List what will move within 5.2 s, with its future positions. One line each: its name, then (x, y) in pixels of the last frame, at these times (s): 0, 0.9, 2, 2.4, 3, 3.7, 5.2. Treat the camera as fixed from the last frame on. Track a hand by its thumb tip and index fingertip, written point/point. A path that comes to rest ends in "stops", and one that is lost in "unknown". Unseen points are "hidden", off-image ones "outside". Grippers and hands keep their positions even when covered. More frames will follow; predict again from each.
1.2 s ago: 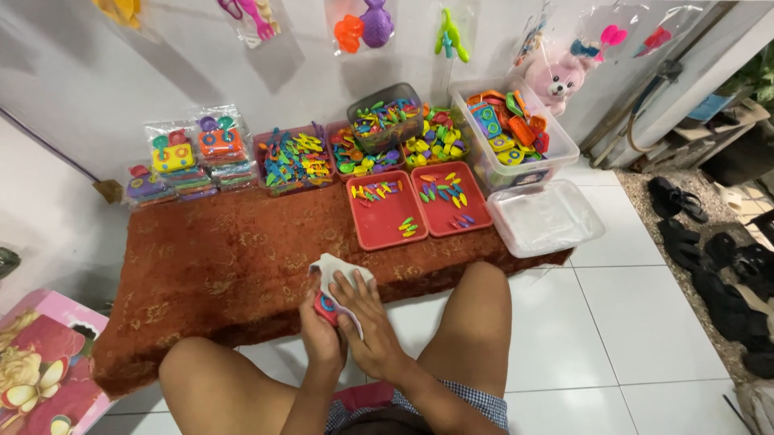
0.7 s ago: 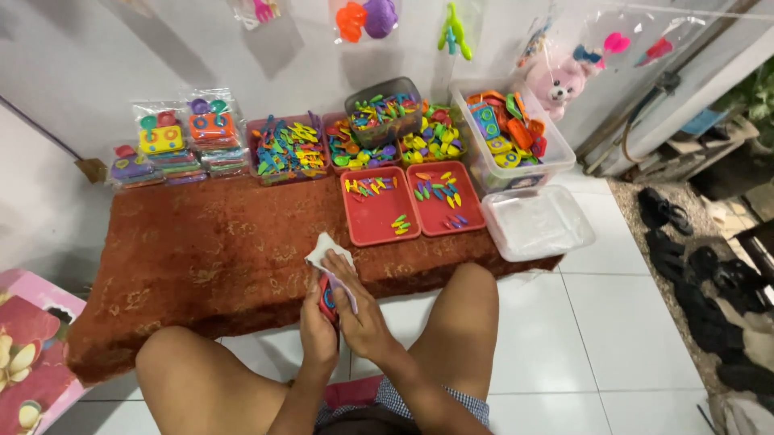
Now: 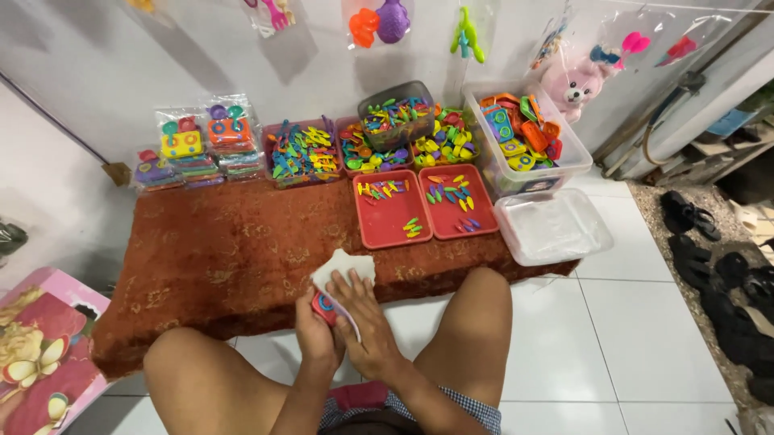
white and purple cloth: (342, 279) (333, 296) (333, 292) (318, 278) (336, 282) (311, 286) (341, 284)
left hand: (307, 294)/(326, 291) (302, 293)/(338, 292) (320, 297)/(319, 260) (300, 293)/(321, 276) (315, 278)/(329, 262) (296, 287)/(317, 277) (333, 291)/(346, 282)
right hand: (339, 318)/(326, 285) (325, 329)/(313, 292) (343, 304)/(327, 291) (319, 322)/(310, 284) (335, 315)/(330, 280) (321, 339)/(308, 305) (347, 314)/(341, 288)

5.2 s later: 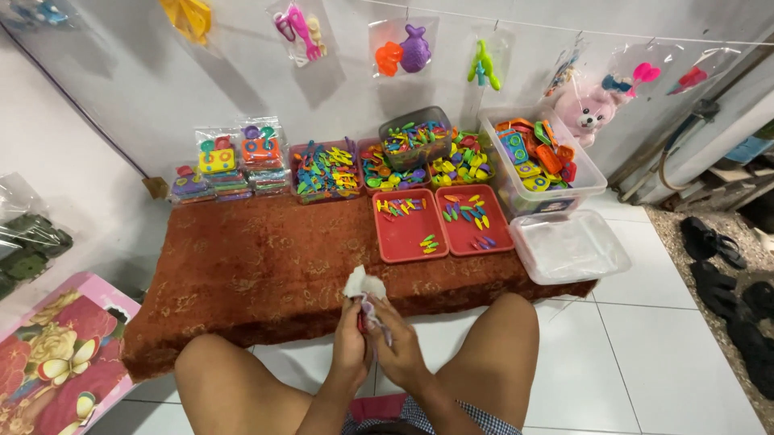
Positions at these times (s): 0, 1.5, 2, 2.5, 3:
white and purple cloth: (366, 298) (356, 313) (365, 321) (350, 315) (357, 332)
red toy stove with blue burners: (360, 321) hidden (354, 333) (347, 329) (339, 325)
left hand: (357, 305)/(370, 297) (340, 311)/(351, 294) (334, 312)/(363, 306) (316, 306)/(344, 290) (313, 308)/(338, 290)
right hand: (371, 328)/(366, 303) (364, 339)/(355, 326) (379, 316)/(368, 314) (356, 345)/(348, 334) (371, 331)/(355, 327)

